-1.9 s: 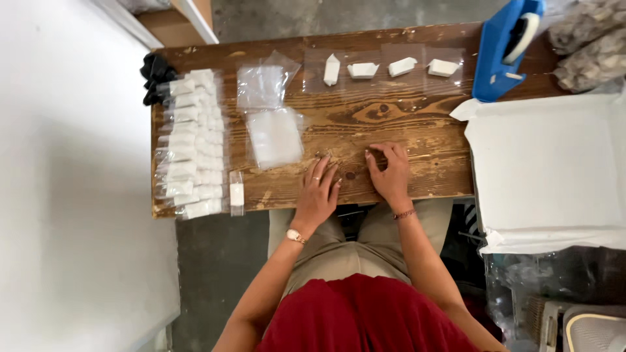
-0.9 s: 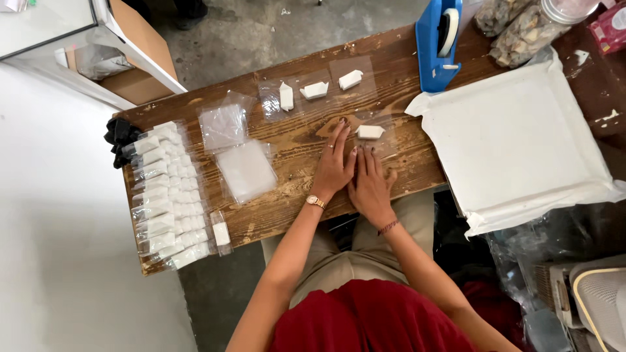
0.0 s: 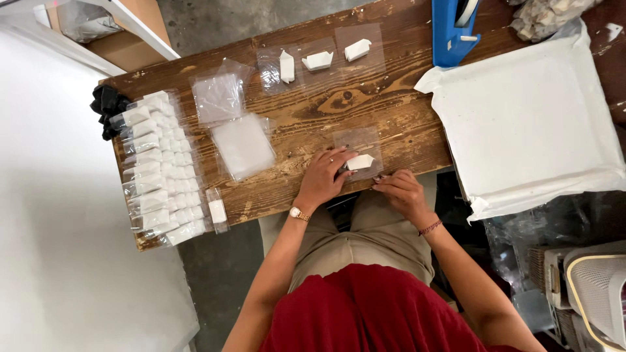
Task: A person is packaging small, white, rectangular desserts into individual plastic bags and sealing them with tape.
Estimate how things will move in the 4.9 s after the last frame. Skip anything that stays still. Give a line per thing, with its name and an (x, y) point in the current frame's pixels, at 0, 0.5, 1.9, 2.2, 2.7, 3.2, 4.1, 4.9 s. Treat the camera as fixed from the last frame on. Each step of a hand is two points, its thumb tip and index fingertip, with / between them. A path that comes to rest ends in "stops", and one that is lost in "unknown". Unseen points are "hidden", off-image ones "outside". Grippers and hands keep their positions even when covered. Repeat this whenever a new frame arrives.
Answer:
white paper-wrapped dessert: (359, 162) (360, 175) (352, 182) (353, 180) (345, 175) (346, 174) (345, 172) (353, 165)
clear plastic wrapper: (357, 154) (357, 165) (350, 168) (349, 167) (352, 169) (351, 167) (350, 165) (353, 159)
left hand: (353, 173)/(355, 155) (353, 186)/(356, 169) (353, 209)/(346, 171) (348, 194)/(347, 181) (341, 190)/(334, 180) (340, 187)/(333, 184) (346, 181)/(342, 172) (348, 163)/(348, 151)
right hand: (378, 184)/(373, 189) (380, 185)/(375, 188) (371, 187)/(369, 184) (371, 186)/(370, 183) (378, 166)/(378, 168) (353, 167)/(354, 162) (353, 180)/(352, 171) (362, 156)/(375, 142)

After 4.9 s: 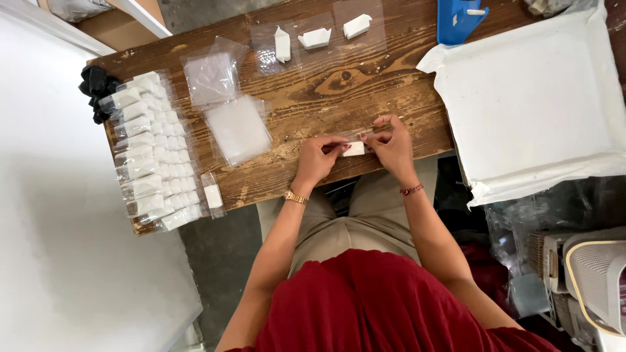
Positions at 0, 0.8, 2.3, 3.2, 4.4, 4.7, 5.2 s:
white paper-wrapped dessert: (354, 149) (353, 150) (343, 185) (348, 156) (346, 149) stops
clear plastic wrapper: (353, 143) (352, 144) (345, 181) (351, 154) stops
left hand: (349, 146)/(348, 134) (346, 153)/(348, 143) (335, 176)/(342, 175) (353, 151)/(351, 143) (340, 160)/(339, 144) (337, 158)/(331, 148) (336, 157)/(332, 151)
right hand: (363, 139)/(376, 125) (363, 141)/(367, 127) (343, 190)/(343, 177) (347, 161)/(363, 129) (354, 157)/(351, 147) (451, 53)/(449, 47) outside/(487, 19)

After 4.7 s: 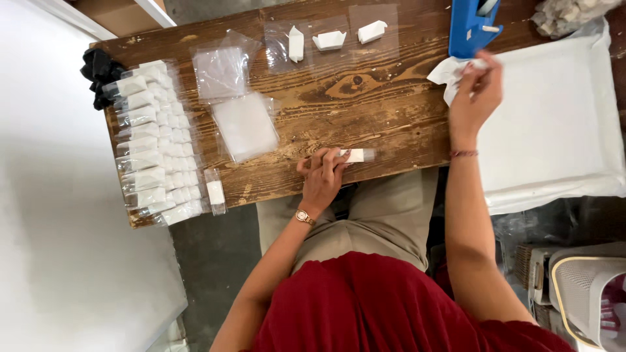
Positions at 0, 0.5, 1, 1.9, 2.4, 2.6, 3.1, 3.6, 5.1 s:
small piece of clear tape: hidden hidden (477, 49) (359, 154) (357, 155) (356, 155) (357, 156) (353, 157) hidden
left hand: (344, 163)/(340, 152) (343, 162)/(340, 156) (345, 163)/(340, 158) (360, 170)/(339, 144) (343, 162)/(340, 144) (342, 163)/(340, 145) (343, 158)/(340, 140) (350, 173)/(342, 145) (361, 163)/(343, 140)
right hand: (466, 68)/(464, 62) (506, 17)/(501, 38) (480, 47)/(479, 59) (361, 152)/(364, 156) (364, 157)/(368, 161) (363, 158)/(367, 161) (362, 160)/(368, 160) (358, 162)/(363, 161) (376, 147)/(385, 137)

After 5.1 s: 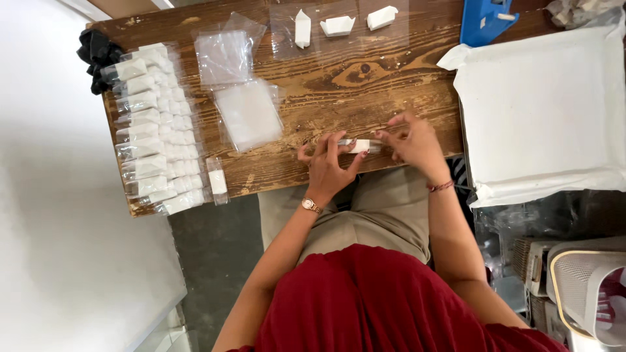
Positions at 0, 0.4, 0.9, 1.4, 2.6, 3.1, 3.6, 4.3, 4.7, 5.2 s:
white paper-wrapped dessert: (359, 146) (357, 145) (356, 143) (277, 127) (217, 174) stops
clear plastic wrapper: (359, 146) (355, 145) (355, 144) (278, 127) (217, 175) stops
white paper-wrapped dessert: (381, 18) (381, 18) (381, 18) (381, 18) (381, 18) (379, 26) (358, 128) (362, 138) (359, 143) (355, 155)
clear plastic wrapper: (384, 19) (384, 19) (384, 19) (384, 19) (384, 19) (381, 26) (360, 127) (363, 133) (362, 138) (356, 149)
left hand: (365, 154)/(347, 129) (351, 142)/(329, 121) (324, 138)/(315, 127) (308, 152)/(302, 140) (317, 144)/(310, 142) (318, 143)/(314, 142) (339, 152)/(330, 137) (362, 149)/(363, 129) (362, 154)/(364, 130) (354, 165)/(349, 148)
right hand: (380, 137)/(389, 128) (370, 145)/(383, 128) (360, 156)/(368, 132) (277, 136)/(279, 119) (320, 63)/(324, 41) (369, 68)/(383, 47) (359, 167)/(367, 143) (368, 153)/(373, 135) (361, 169)/(367, 142) (369, 168)/(365, 157)

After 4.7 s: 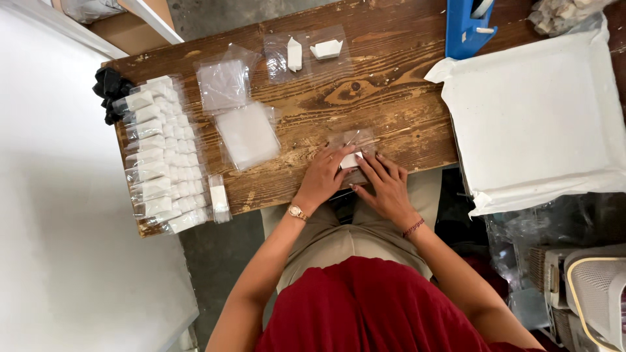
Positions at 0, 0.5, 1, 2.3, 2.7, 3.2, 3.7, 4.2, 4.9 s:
white paper-wrapped dessert: (351, 160) (349, 173) (349, 167) (350, 164) (348, 171) (343, 215) (340, 162) (347, 160) (344, 158)
clear plastic wrapper: (353, 155) (348, 167) (347, 159) (350, 157) (345, 166) (342, 213) (344, 160) stops
left hand: (353, 171)/(354, 148) (346, 183)/(340, 167) (351, 177)/(344, 170) (345, 160)/(342, 157) (326, 173)/(334, 181) (343, 202)/(340, 203) (342, 158)/(343, 154) (339, 163)/(340, 157) (336, 165)/(340, 159)
right hand: (354, 186)/(358, 160) (362, 184)/(357, 173) (357, 168)/(354, 166) (349, 168)/(351, 152) (346, 179)/(348, 165) (342, 221)/(345, 210) (339, 169)/(355, 133) (344, 165)/(346, 154) (353, 168)/(350, 159)

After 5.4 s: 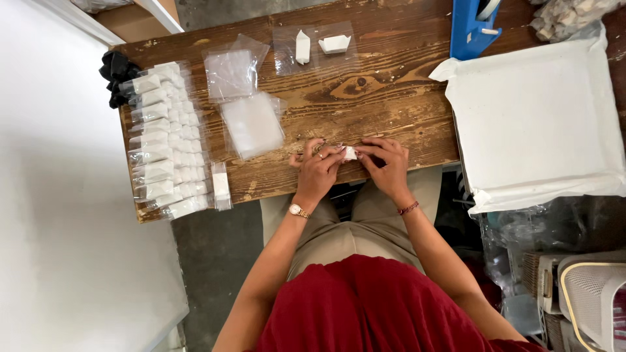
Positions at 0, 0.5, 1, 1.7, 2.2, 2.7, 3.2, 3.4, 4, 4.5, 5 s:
white paper-wrapped dessert: (349, 154) (346, 151) (344, 150) (344, 145) (344, 144) (346, 145) (345, 146) (345, 145) (343, 147) (340, 181) (354, 191)
clear plastic wrapper: (349, 153) (350, 150) (343, 150) (344, 139) (346, 138) (347, 138) (347, 139) (345, 139) (342, 141) (339, 174) (350, 193)
left hand: (345, 157)/(343, 158) (343, 155)/(340, 154) (347, 159)/(340, 141) (347, 149)/(338, 136) (339, 144)/(331, 137) (342, 140)/(339, 134) (339, 140)/(340, 135) (337, 139)/(338, 140) (330, 139)/(332, 142) (324, 170)/(346, 185) (352, 182)/(352, 182)
right hand: (357, 155)/(357, 147) (386, 124)/(385, 117) (352, 150)/(361, 133) (357, 146)/(357, 142) (353, 146)/(358, 137) (356, 139)/(355, 138) (355, 137)/(355, 139) (354, 135)/(355, 137) (342, 155)/(344, 141) (343, 186)/(339, 173) (355, 198)/(355, 182)

